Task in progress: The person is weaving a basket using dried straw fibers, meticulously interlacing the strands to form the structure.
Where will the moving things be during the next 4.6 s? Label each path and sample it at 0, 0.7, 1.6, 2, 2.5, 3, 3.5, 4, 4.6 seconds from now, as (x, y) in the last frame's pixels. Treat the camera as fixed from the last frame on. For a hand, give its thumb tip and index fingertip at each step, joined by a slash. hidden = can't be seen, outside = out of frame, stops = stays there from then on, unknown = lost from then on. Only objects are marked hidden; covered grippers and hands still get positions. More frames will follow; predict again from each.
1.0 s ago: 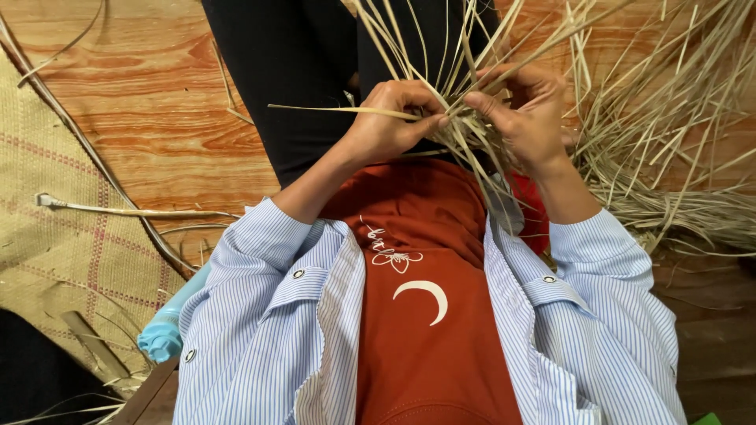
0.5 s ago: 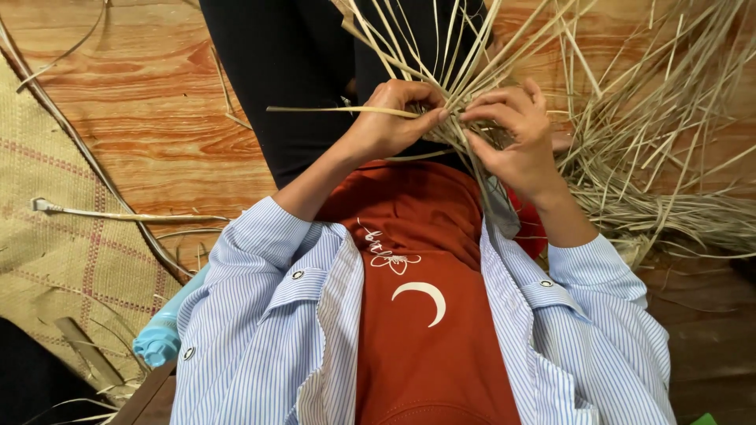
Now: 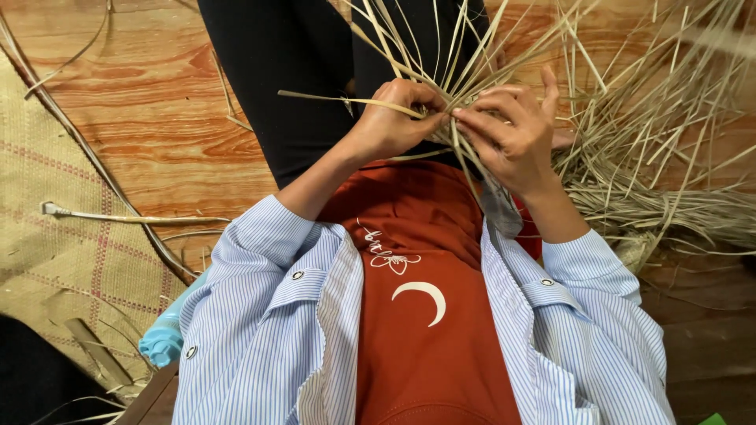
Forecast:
partly woven straw basket: (452, 116) (457, 116) (463, 117) (463, 118) (464, 114) (468, 115) (463, 116) (460, 110) (467, 103)
left hand: (444, 120)/(443, 115) (449, 116)/(446, 118) (456, 118)/(449, 114) (464, 111)/(455, 110) (462, 110)/(452, 106) (462, 114)/(458, 107) (457, 107)/(461, 103) (457, 110)/(457, 103) (444, 117)/(460, 102)
right hand: (454, 120)/(458, 115) (466, 105)/(469, 110) (470, 111)/(474, 111) (468, 113)/(478, 118) (461, 127)/(463, 124) (480, 121)/(486, 111) (473, 126)/(477, 119) (463, 137)/(462, 125) (475, 116)/(475, 115)

